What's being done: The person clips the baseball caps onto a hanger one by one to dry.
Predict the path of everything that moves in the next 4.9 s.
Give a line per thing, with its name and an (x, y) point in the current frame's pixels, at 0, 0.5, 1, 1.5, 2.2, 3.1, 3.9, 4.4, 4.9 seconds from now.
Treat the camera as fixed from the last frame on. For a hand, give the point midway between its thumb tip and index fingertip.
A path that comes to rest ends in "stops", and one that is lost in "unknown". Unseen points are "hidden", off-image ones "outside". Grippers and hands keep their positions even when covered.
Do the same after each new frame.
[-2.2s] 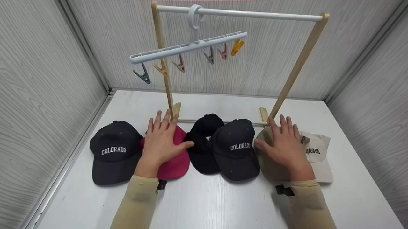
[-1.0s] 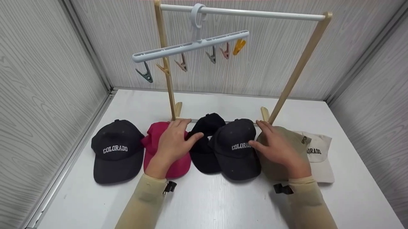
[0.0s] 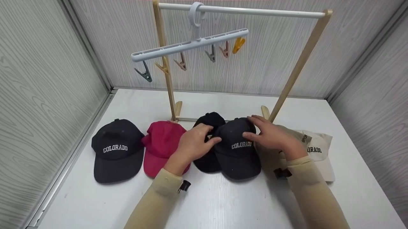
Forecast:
dark COLORADO baseball cap: (237, 148) (238, 148) (238, 148) (238, 148) (237, 150) (231, 150) (228, 145) (225, 138) (223, 134)
left hand: (214, 131) (220, 132) (222, 130) (222, 131) (224, 129) (226, 127) (224, 121) (221, 116) (225, 110)
right hand: (243, 122) (240, 120) (238, 119) (237, 119) (235, 121) (237, 124) (239, 119) (237, 113) (233, 109)

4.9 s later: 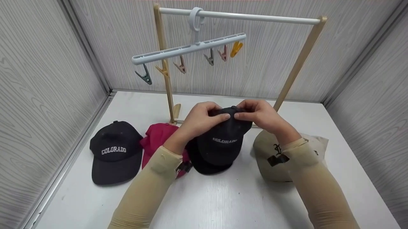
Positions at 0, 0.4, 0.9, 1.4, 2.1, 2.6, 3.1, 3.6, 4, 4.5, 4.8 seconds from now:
dark COLORADO baseball cap: (222, 136) (221, 132) (221, 127) (223, 118) (226, 109) (225, 106) stops
left hand: (224, 112) (225, 109) (224, 102) (222, 90) (223, 79) (223, 77) (222, 76) (221, 77) (220, 77) stops
right hand: (232, 111) (231, 107) (236, 107) (237, 94) (235, 83) (234, 81) (234, 80) (233, 80) (232, 77) (236, 58) (239, 44)

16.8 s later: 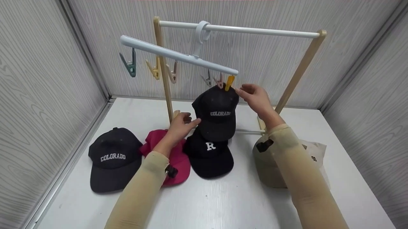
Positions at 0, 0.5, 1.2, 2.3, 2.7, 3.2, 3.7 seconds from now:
dark COLORADO baseball cap: (216, 112) (216, 112) (216, 112) (216, 112) (214, 112) (211, 109) (209, 105)
left hand: (192, 114) (193, 119) (194, 127) (195, 134) (195, 134) (195, 135) (197, 137)
right hand: (236, 85) (240, 99) (233, 121) (229, 129) (229, 126) (229, 123) (227, 117)

